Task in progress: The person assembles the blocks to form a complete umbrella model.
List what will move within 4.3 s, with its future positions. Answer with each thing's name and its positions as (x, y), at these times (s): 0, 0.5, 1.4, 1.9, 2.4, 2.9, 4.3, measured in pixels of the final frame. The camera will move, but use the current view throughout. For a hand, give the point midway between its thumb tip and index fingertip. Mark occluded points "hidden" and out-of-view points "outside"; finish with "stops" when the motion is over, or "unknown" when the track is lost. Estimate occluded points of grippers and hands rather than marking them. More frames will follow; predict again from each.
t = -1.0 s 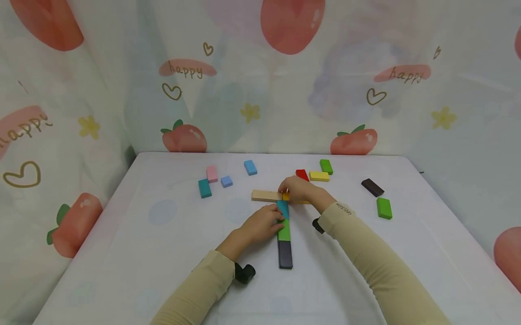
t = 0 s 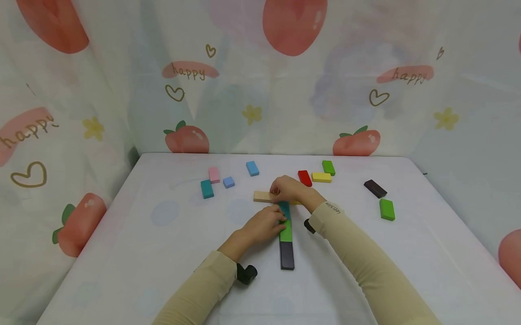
right hand: (280, 197) (280, 197) (283, 194) (293, 187) (308, 181) (311, 182) (321, 190)

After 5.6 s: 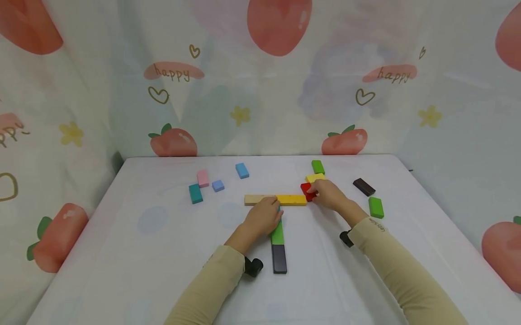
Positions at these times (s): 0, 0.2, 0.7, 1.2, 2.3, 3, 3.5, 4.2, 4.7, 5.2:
light blue rectangular block: (242, 170) (242, 170) (242, 170) (242, 170) (242, 170) (242, 170) (242, 170) (241, 171) (239, 178) (237, 183)
right hand: (319, 196) (319, 197) (318, 197) (317, 197) (318, 196) (277, 175) (258, 175) (256, 177) (254, 184) (250, 190)

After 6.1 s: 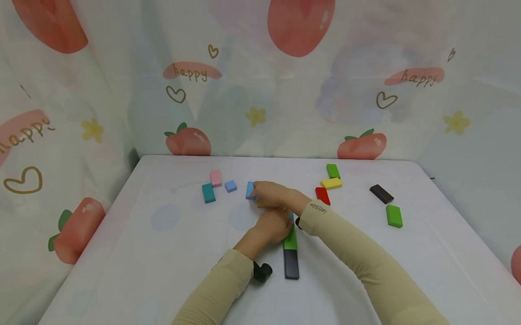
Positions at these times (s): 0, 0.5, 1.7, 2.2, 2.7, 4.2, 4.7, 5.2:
left hand: (300, 213) (300, 213) (300, 215) (300, 215) (300, 214) (296, 205) (272, 198) (268, 199)
right hand: (265, 201) (265, 202) (264, 202) (264, 202) (265, 199) (303, 180) (331, 172) (339, 174)

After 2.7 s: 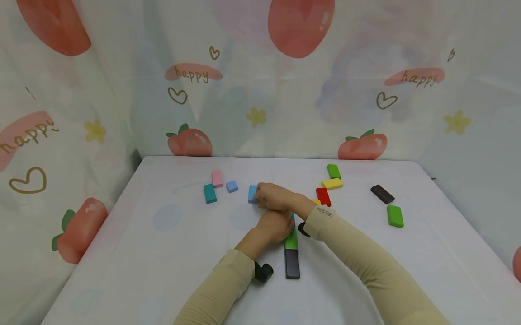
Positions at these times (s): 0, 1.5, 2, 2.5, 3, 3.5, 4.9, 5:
green block: (333, 171) (333, 171) (332, 169) (332, 168) (329, 168) (307, 168) (275, 174) (274, 174)
left hand: (301, 214) (296, 205) (273, 199) (269, 199) stops
right hand: (266, 199) (304, 180) (332, 172) (340, 174) (339, 175) (320, 171) (289, 174) (289, 174)

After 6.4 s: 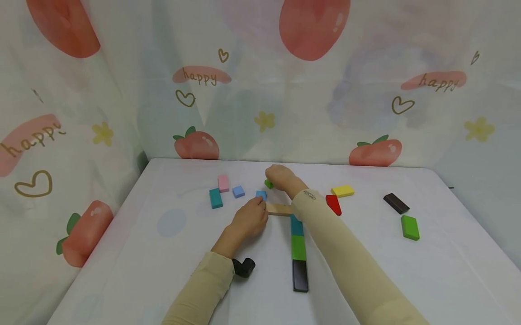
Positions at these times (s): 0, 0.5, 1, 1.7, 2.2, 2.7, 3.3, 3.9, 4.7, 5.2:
right hand: (283, 182) (280, 182) (278, 184) (278, 186) (278, 186) (278, 187) (278, 185) (282, 184) (322, 180) (346, 187)

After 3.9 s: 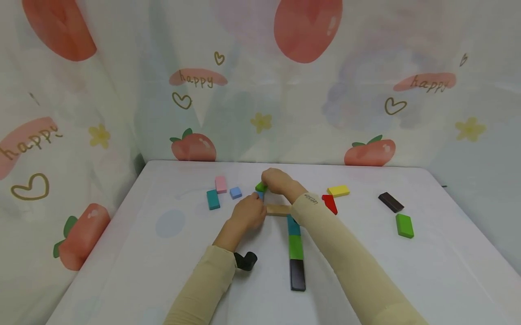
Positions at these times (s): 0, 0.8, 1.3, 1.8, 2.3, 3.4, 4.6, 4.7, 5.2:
yellow block: (339, 190) (339, 190) (339, 190) (334, 191) (324, 187) (294, 182) (279, 179) stops
left hand: (271, 206) (275, 196) (275, 191) (275, 192) (274, 195) stops
right hand: (279, 185) (318, 180) (341, 187) (341, 189) (333, 184) (305, 179) (292, 178) stops

